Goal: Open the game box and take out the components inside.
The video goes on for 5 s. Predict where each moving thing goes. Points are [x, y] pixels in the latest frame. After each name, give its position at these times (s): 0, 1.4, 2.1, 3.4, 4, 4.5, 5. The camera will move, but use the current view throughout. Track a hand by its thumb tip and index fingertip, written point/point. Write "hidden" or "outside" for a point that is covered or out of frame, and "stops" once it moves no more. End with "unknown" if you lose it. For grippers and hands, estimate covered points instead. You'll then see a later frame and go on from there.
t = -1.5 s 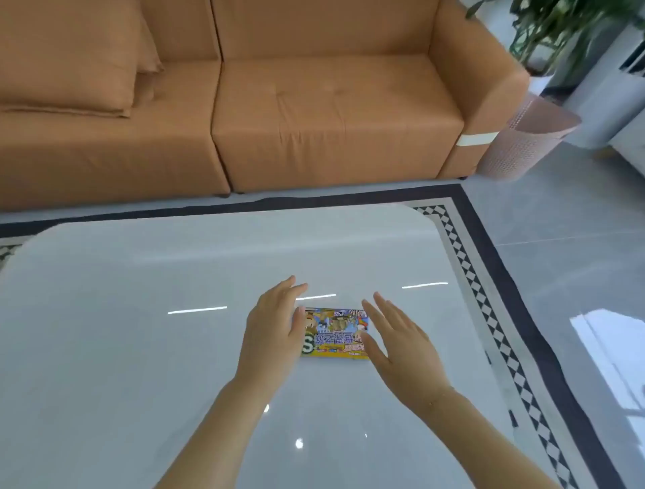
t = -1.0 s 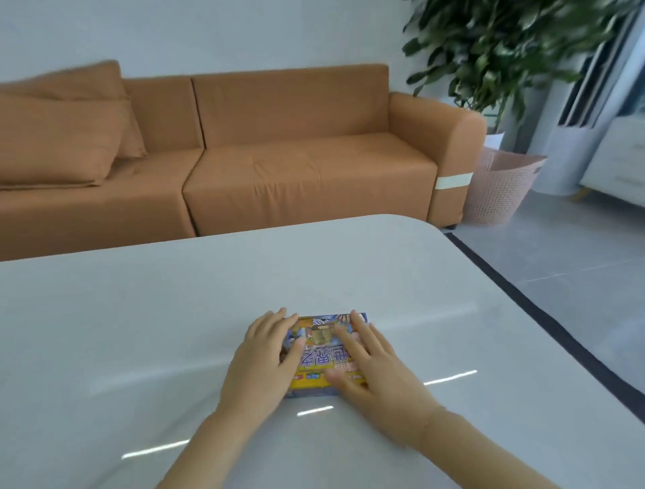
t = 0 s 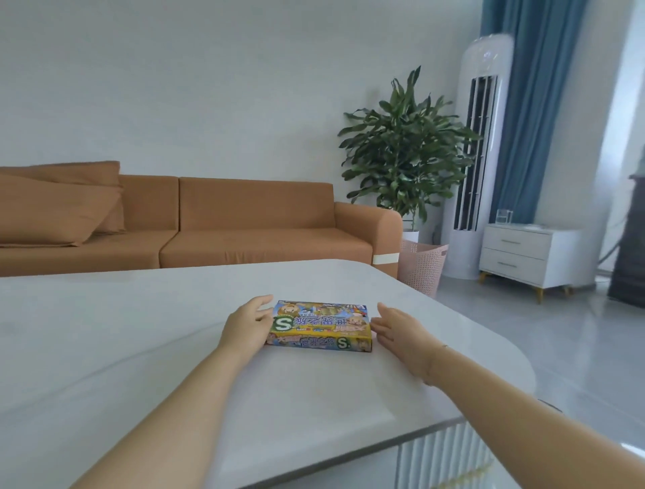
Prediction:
colorful game box: [319, 326] [319, 293] [324, 290] [299, 291] [292, 301] [294, 297] [276, 301]
left hand: [267, 313]/[272, 296] [284, 295]/[289, 277] [281, 308]/[289, 297] [260, 275]/[254, 280] [258, 288]/[261, 295] [265, 276]/[265, 279] [250, 287]/[244, 296]
right hand: [375, 306]/[370, 312] [348, 280]/[347, 276] [355, 279]/[359, 269] [332, 284]/[349, 282] [337, 292]/[326, 291] [336, 293]/[333, 298] [348, 287]/[346, 288]

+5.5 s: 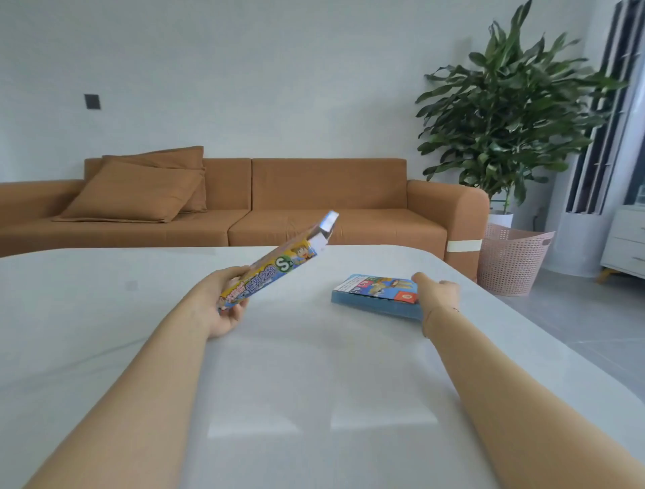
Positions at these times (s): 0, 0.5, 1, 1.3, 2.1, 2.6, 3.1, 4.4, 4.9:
colorful game box: [274, 265] [294, 270] [311, 239] [303, 239] [268, 244] [293, 255] [234, 305] [127, 305] [127, 305]
pink and white paper slip: hidden hidden hidden hidden [354, 280] [366, 305] [363, 294] [411, 254] [423, 241]
colorful folded game sheet: [381, 287] [387, 290] [387, 290] [387, 290] [387, 290] [387, 290] [387, 290] [394, 276] [395, 276]
left hand: [255, 273]/[257, 284] [271, 266]/[270, 279] [260, 214]/[259, 207] [286, 245]/[255, 207] [248, 258]/[249, 245] [263, 262]/[267, 246] [298, 315]/[282, 289] [362, 307]/[368, 287] [364, 298]/[360, 300]
right hand: [416, 279]/[433, 287] [349, 256]/[347, 245] [347, 290]/[341, 266] [352, 295]/[341, 274] [379, 274]/[378, 266] [355, 259]/[346, 251] [366, 295]/[361, 287] [429, 265]/[420, 248] [438, 257]/[439, 255]

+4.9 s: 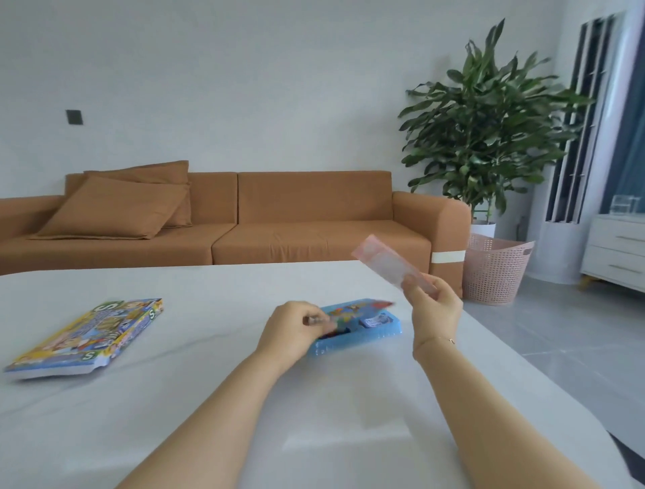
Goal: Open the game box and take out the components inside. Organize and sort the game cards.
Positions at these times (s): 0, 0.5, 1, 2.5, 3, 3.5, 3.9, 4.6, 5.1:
blue plastic tray: [351, 329] [337, 330] [337, 330] [310, 345] [300, 366] [302, 368] [307, 387] stops
pink and white paper slip: [391, 265] [373, 255] [329, 278] [174, 333] stops
colorful folded game sheet: [351, 312] [316, 273] [317, 283] [151, 344] stops
small stack of game cards: [375, 321] [375, 321] [375, 321] [375, 321] [375, 321] [375, 321] [375, 321] [266, 362] [258, 363]
small green game piece: hidden [328, 356] [328, 356] [328, 356] [328, 356] [329, 379] [329, 359] [340, 379] [340, 379]
left hand: [336, 323]/[332, 325] [296, 289]/[289, 275] [314, 298]/[303, 276] [269, 335]/[280, 334] [260, 342]/[268, 348] [282, 349]/[287, 345] [264, 355]/[268, 348] [267, 363]/[264, 359] [264, 364]/[264, 355]
right hand: [409, 280]/[409, 277] [389, 278]/[389, 286] [344, 294]/[349, 311] [358, 321]/[347, 321] [338, 335]/[334, 341] [336, 379]/[330, 373] [338, 360]/[334, 356] [293, 349]/[308, 348] [290, 357]/[294, 340]

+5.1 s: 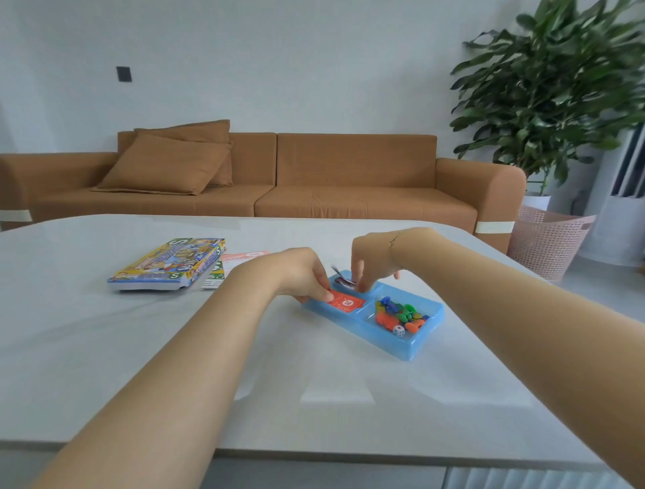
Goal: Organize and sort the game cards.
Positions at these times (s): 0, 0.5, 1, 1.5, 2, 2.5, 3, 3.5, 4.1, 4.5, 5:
blue plastic tray: [374, 315] [376, 314] [376, 312] [376, 312] [376, 312] [376, 312] [376, 312] [376, 312] [376, 312] [400, 296] [429, 287]
small stack of game cards: [346, 279] [349, 272] [348, 253] [347, 254] [348, 257] [326, 232] [343, 258] [338, 267] [330, 273] [332, 259] [356, 288]
left hand: [332, 295]/[329, 289] [335, 294]/[332, 290] [322, 229]/[341, 264] [341, 258]/[341, 260] [341, 256]/[341, 260] [319, 238]/[322, 241] [332, 261]/[333, 262] [329, 263]/[338, 267] [323, 274]/[325, 275] [314, 255]/[321, 259] [350, 286]/[349, 288]
right hand: [356, 291]/[356, 279] [340, 276]/[366, 283] [368, 254]/[360, 247] [380, 245]/[365, 224] [370, 241]/[363, 257] [355, 282]/[362, 285] [368, 235]/[360, 229] [367, 260]/[341, 258] [347, 274]/[337, 267] [379, 287]/[388, 281] [383, 302]/[375, 304]

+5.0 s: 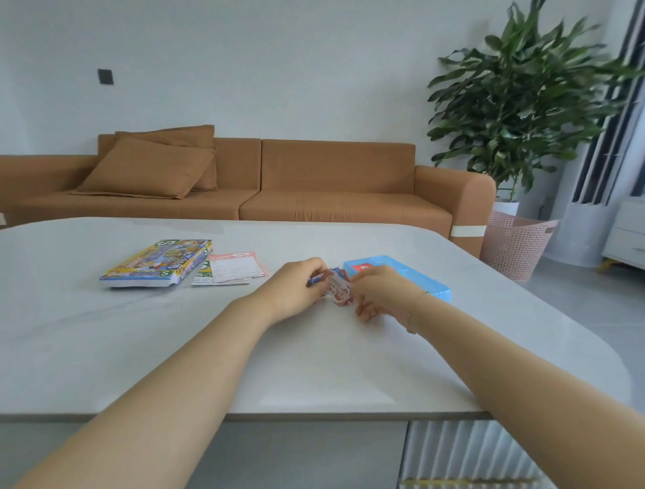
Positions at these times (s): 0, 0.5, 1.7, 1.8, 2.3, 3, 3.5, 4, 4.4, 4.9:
small stack of game cards: [337, 285] [333, 285] [335, 290] [332, 290] [330, 291] [256, 267] [255, 265] [255, 267] [260, 270] [261, 270]
left hand: [328, 281]/[327, 282] [326, 284]/[331, 276] [331, 288]/[327, 292] [329, 287]/[324, 292] [322, 288]/[326, 279] [258, 278]/[270, 277] [258, 279]/[269, 276] [258, 270]/[268, 271] [263, 276]/[272, 276] [263, 275]/[272, 277]
right hand: [357, 294]/[349, 295] [347, 291]/[340, 290] [356, 288]/[342, 281] [345, 290]/[340, 284] [341, 288]/[337, 291] [283, 256]/[253, 254] [259, 249]/[270, 261] [258, 259]/[263, 267] [257, 256]/[269, 271] [253, 251]/[271, 267]

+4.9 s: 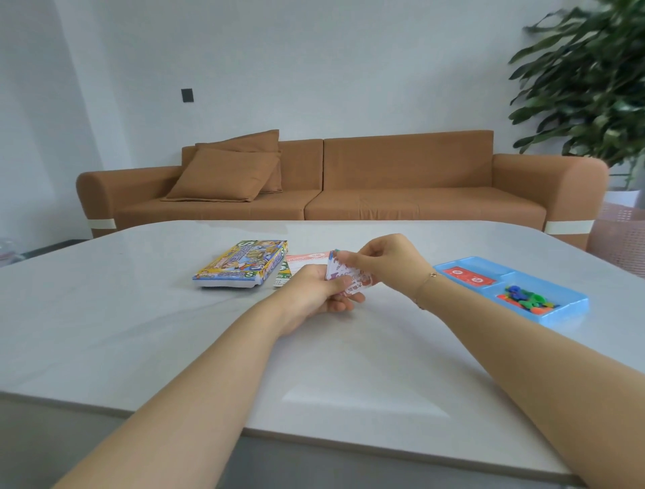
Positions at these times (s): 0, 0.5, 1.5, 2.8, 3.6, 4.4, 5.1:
right hand: [339, 253]/[356, 270] [336, 256]/[357, 273] [348, 260]/[356, 270] [349, 260]/[355, 273] [349, 259]/[354, 271] [340, 254]/[354, 269] [346, 257]/[355, 274]

